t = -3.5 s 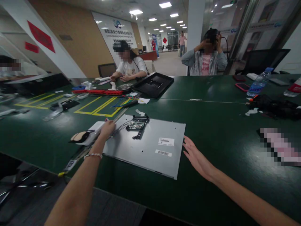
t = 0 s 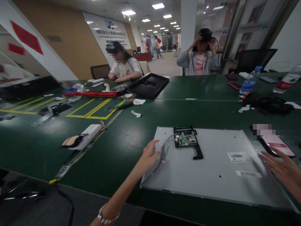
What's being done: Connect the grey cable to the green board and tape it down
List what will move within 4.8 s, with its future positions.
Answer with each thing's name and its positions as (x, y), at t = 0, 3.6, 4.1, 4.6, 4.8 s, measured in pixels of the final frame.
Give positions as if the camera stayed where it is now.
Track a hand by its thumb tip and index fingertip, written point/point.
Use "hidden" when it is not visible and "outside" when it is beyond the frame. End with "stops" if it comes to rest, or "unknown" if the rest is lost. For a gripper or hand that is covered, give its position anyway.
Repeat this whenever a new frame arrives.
green circuit board in black bracket: (185, 138) (206, 147) stops
right hand: (278, 157)/(271, 146) (218, 157)/(215, 132) stops

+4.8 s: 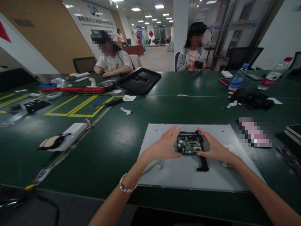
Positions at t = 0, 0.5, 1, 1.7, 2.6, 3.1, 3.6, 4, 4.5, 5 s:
long white tape strip: (126, 111) (126, 111) (126, 111) (124, 108) (153, 126) (156, 138) (153, 137) (155, 138) (151, 134) (152, 134)
left hand: (181, 157)/(182, 128) (180, 158)/(182, 130) (182, 163)/(182, 131) (132, 113)/(130, 110) (148, 127)/(152, 127) (153, 141)/(155, 141) (146, 146)/(150, 144) (157, 133)/(156, 132) (154, 138)/(154, 139) (153, 138)/(154, 139)
right hand: (199, 153)/(198, 129) (201, 155)/(199, 129) (205, 155)/(201, 130) (206, 139)/(202, 127) (206, 141)/(202, 128) (207, 142)/(202, 129) (207, 142)/(203, 129) (206, 141)/(202, 128) (172, 142)/(166, 137) (159, 138)/(156, 134)

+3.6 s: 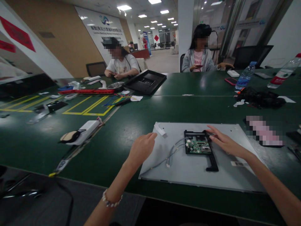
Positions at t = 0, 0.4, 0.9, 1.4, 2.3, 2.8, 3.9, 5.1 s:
small white tape piece: hidden hidden hidden (163, 130) (177, 126) (201, 126) (199, 130) (198, 129)
left hand: (153, 139)/(156, 138) (163, 128)/(162, 127) (160, 133)/(160, 135) (159, 133)/(160, 135) (160, 134)/(160, 137) (163, 135)/(162, 137) (166, 137)/(168, 131) (193, 152)/(193, 128)
right hand: (212, 137)/(208, 125) (211, 136)/(207, 124) (177, 137)/(171, 132) (165, 133)/(162, 130) (179, 128)/(175, 128) (206, 128)/(201, 128) (203, 132)/(199, 132) (201, 131)/(198, 132)

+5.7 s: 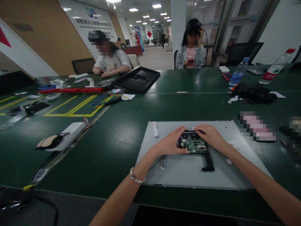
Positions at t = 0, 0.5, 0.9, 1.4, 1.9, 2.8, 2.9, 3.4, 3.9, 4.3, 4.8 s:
green circuit board in black bracket: (193, 143) (193, 142) (193, 143) (197, 147) stops
long white tape strip: (155, 129) (155, 129) (155, 129) (155, 129) (155, 129) (161, 138) (168, 150) (166, 154) (165, 153) (166, 153) (168, 155)
small white tape piece: (193, 128) (193, 128) (194, 128) (195, 129) (196, 130) (198, 132) (198, 132) (201, 134) stops
left hand: (188, 155)/(187, 127) (189, 154)/(187, 125) (189, 154)/(187, 126) (181, 142)/(181, 120) (153, 126)/(155, 119) (157, 135)/(160, 135) (160, 142)/(163, 141) (161, 149)/(162, 139) (169, 161)/(171, 155) (167, 162)/(169, 153) (168, 160)/(167, 150)
right hand: (197, 131)/(193, 131) (196, 132)/(192, 132) (197, 130)/(194, 132) (197, 131)/(194, 132) (201, 129)/(197, 130) (198, 138)/(191, 134) (192, 146)/(185, 140) (178, 174)/(171, 166) (177, 178)/(172, 167) (178, 185)/(173, 167) (181, 188)/(173, 169)

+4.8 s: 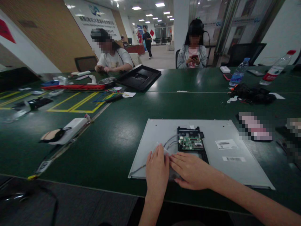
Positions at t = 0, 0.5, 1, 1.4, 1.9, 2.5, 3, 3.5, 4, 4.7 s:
grey metal display panel: (191, 149) (191, 149) (191, 149) (191, 149) (191, 149) (191, 149) (183, 148) (168, 146) (158, 145) (147, 141)
left hand: (165, 155)/(164, 146) (165, 155)/(164, 146) (166, 156)/(163, 146) (167, 157)/(165, 149) (166, 157)/(164, 145) (166, 158)/(163, 144) (167, 159)/(169, 148) (171, 161)/(174, 152) stops
right hand: (175, 181)/(169, 164) (175, 179)/(169, 165) (175, 173)/(169, 165) (177, 171)/(171, 166) (218, 153)/(210, 138) (256, 159)/(256, 144) (242, 159)/(243, 145) (218, 163)/(218, 147) (199, 179)/(193, 158) (180, 173)/(172, 153)

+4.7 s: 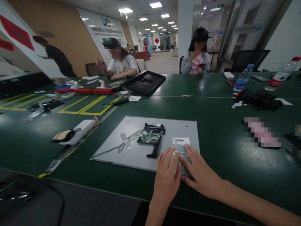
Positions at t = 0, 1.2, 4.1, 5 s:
grey metal display panel: (153, 143) (140, 139) (138, 136) (134, 142)
long white tape strip: (126, 141) (126, 141) (136, 105) (134, 111)
left hand: (177, 165)/(180, 154) (142, 135)/(137, 127) (134, 109)/(134, 111) unknown
right hand: (186, 177)/(178, 156) (156, 171)/(158, 150) (155, 167)/(157, 149) (175, 139)/(174, 131)

